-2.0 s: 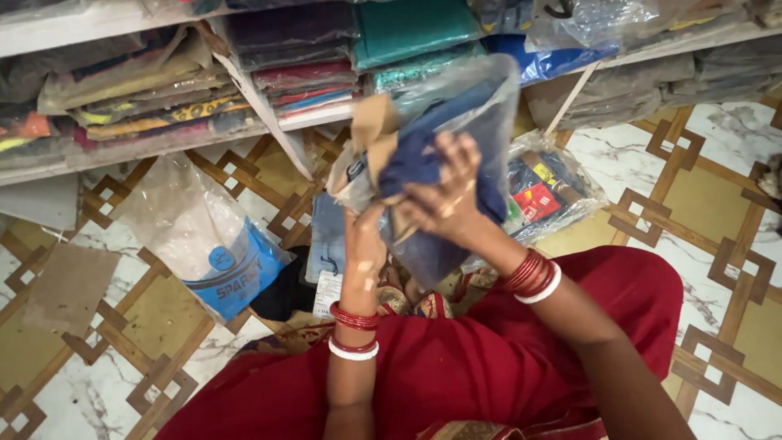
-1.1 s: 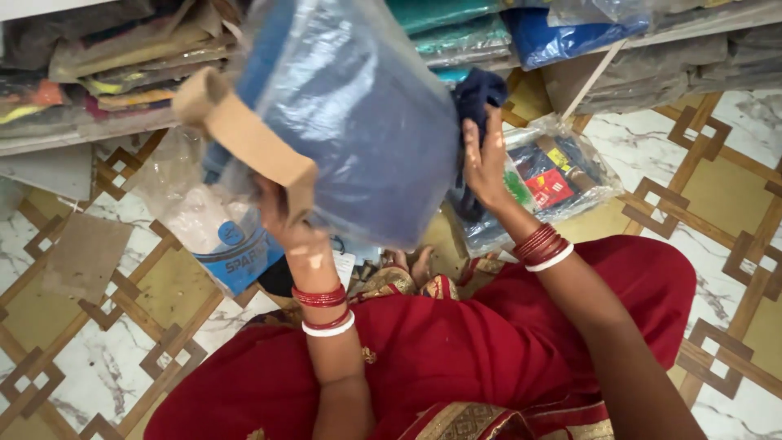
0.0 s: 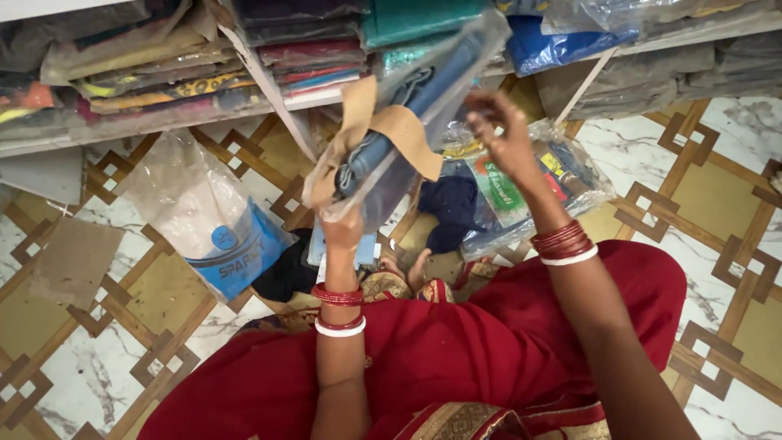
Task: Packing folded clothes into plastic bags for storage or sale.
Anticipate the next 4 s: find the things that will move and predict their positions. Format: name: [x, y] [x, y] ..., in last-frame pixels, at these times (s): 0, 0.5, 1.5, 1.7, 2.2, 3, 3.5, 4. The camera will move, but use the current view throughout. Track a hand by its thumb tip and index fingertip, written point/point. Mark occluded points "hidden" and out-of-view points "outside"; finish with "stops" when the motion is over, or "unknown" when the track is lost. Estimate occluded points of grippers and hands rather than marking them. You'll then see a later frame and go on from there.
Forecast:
bagged blue jeans with tan belt: [401, 128] [428, 135] [452, 182] [453, 183] [465, 187] [462, 185] [457, 185] [453, 186]
left hand: [362, 181]/[356, 168] [398, 172]/[391, 148] [434, 196]/[427, 155] [438, 196]/[428, 149] [442, 208]/[438, 159] [436, 205]/[431, 157] [431, 201]/[426, 154] [425, 206]/[426, 160]
right hand: [468, 115]/[468, 103] [446, 170]/[470, 137] [496, 165]/[465, 153] [493, 168]/[465, 158] [481, 156]/[472, 146] [478, 163]/[472, 146] [471, 151]/[480, 155] [458, 209]/[443, 130]

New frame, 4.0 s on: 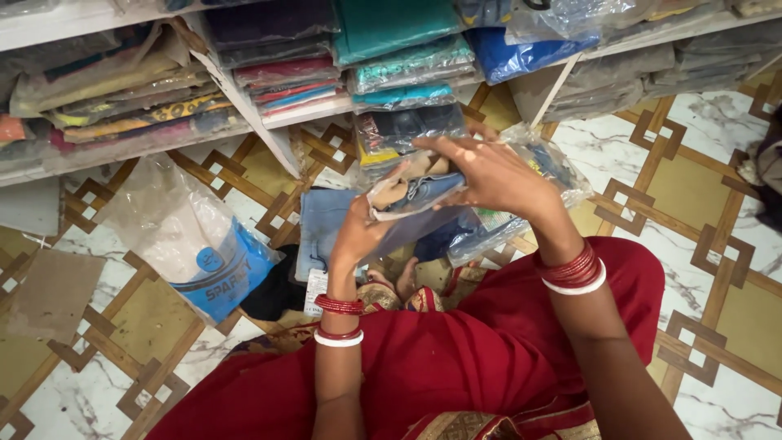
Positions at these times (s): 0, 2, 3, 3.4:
bagged blue jeans with tan belt: [430, 193] [436, 182] [432, 180] [422, 169]
left hand: [405, 214]/[402, 169] [399, 201]/[393, 182] [400, 197]/[395, 187] [387, 189]/[382, 174]
right hand: [436, 215]/[415, 139] outside/[683, 8] [597, 28]/[570, 51] [574, 22]/[528, 47]

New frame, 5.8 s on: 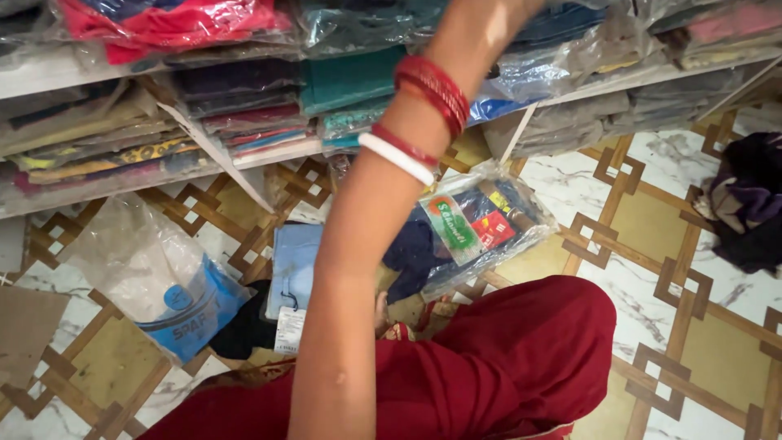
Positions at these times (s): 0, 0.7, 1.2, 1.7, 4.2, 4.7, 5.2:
bagged blue jeans with tan belt: hidden [573, 41] [581, 47] [569, 16] [543, 10] [564, 22] hidden
left hand: outside outside outside outside [540, 54]/[502, 42] [546, 59]/[508, 40] [519, 57]/[497, 28]

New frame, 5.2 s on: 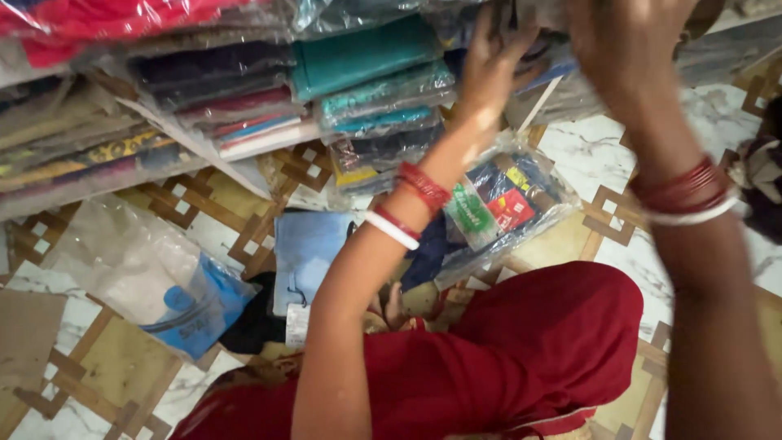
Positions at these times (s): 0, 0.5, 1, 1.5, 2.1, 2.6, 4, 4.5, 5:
navy blue wiping cloth: [428, 254] [412, 240] [472, 176] [526, 154] [397, 214] [481, 156] [462, 156] [358, 262] [418, 189]
bagged jeans with green and orange label: [495, 210] [495, 210] [495, 210] [458, 205] [487, 201] [476, 206] [385, 212] [335, 251] [286, 194]
left hand: [526, 32]/outside [348, 190]/[348, 181] [388, 215]/[386, 209] [428, 206]/[409, 192] [438, 230]/[416, 219] [426, 216]/[414, 209] [351, 203]/[335, 201] [352, 187]/[352, 177] [231, 218]/[208, 188]

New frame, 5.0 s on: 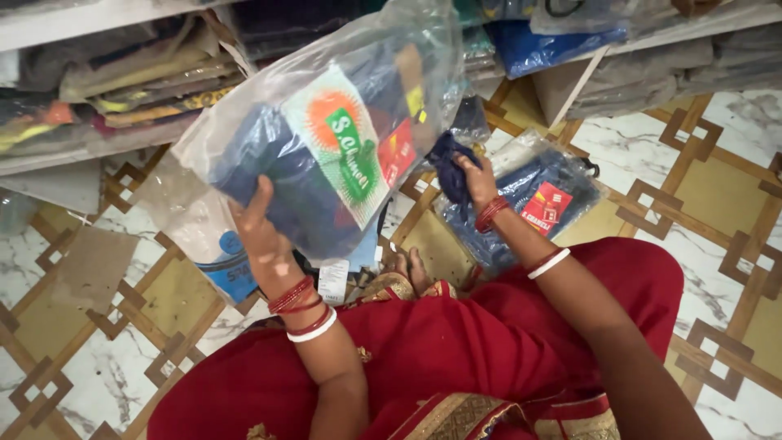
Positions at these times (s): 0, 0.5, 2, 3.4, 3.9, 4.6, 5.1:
navy blue wiping cloth: [451, 165] [407, 255] [369, 183] [365, 209] [402, 161] [395, 218] [450, 118]
bagged jeans with green and orange label: [336, 141] [318, 173] [331, 120] [356, 137] [364, 143] [284, 162] [328, 159]
left hand: [272, 179]/[252, 151] [250, 189]/[282, 155] [333, 220]/[329, 181] [319, 191]/[344, 174] [327, 189]/[342, 147] [219, 222]/[250, 182] [282, 219]/[291, 189]
right hand: [457, 157]/[454, 147] [401, 217]/[383, 227] [367, 225]/[355, 213] [375, 227]/[354, 210] [394, 205]/[390, 160] [404, 238]/[394, 235] [434, 158]/[451, 128]

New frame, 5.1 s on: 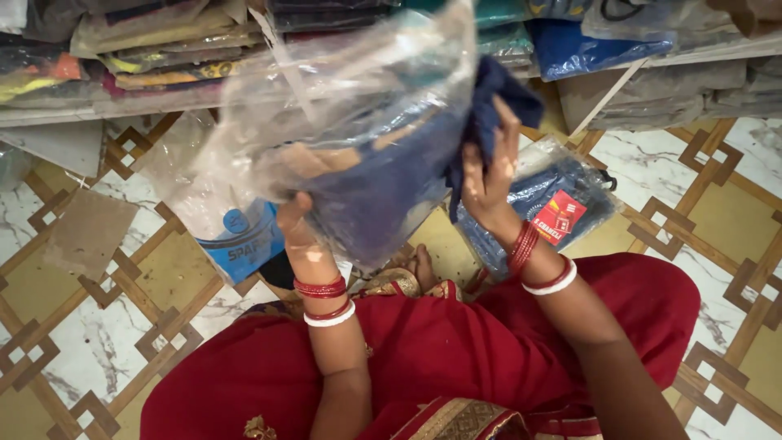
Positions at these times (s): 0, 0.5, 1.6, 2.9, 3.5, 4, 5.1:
navy blue wiping cloth: [492, 110] [467, 135] [439, 204] [509, 110] [501, 118] [502, 192] [502, 192]
bagged jeans with green and orange label: [360, 141] [311, 147] [360, 133] [405, 170] [395, 169] [391, 167] [403, 130]
left hand: [307, 197]/[317, 167] [226, 203]/[261, 156] [301, 168]/[281, 134] [331, 142]/[341, 122] [308, 145]/[310, 120] [296, 141]/[317, 126] [292, 148]/[309, 110]
right hand: [470, 150]/[492, 121] [476, 125]/[474, 113] [431, 159]/[421, 160] [505, 118]/[513, 101] [511, 108]/[508, 102] [472, 187]/[455, 146] [491, 143]/[488, 122]

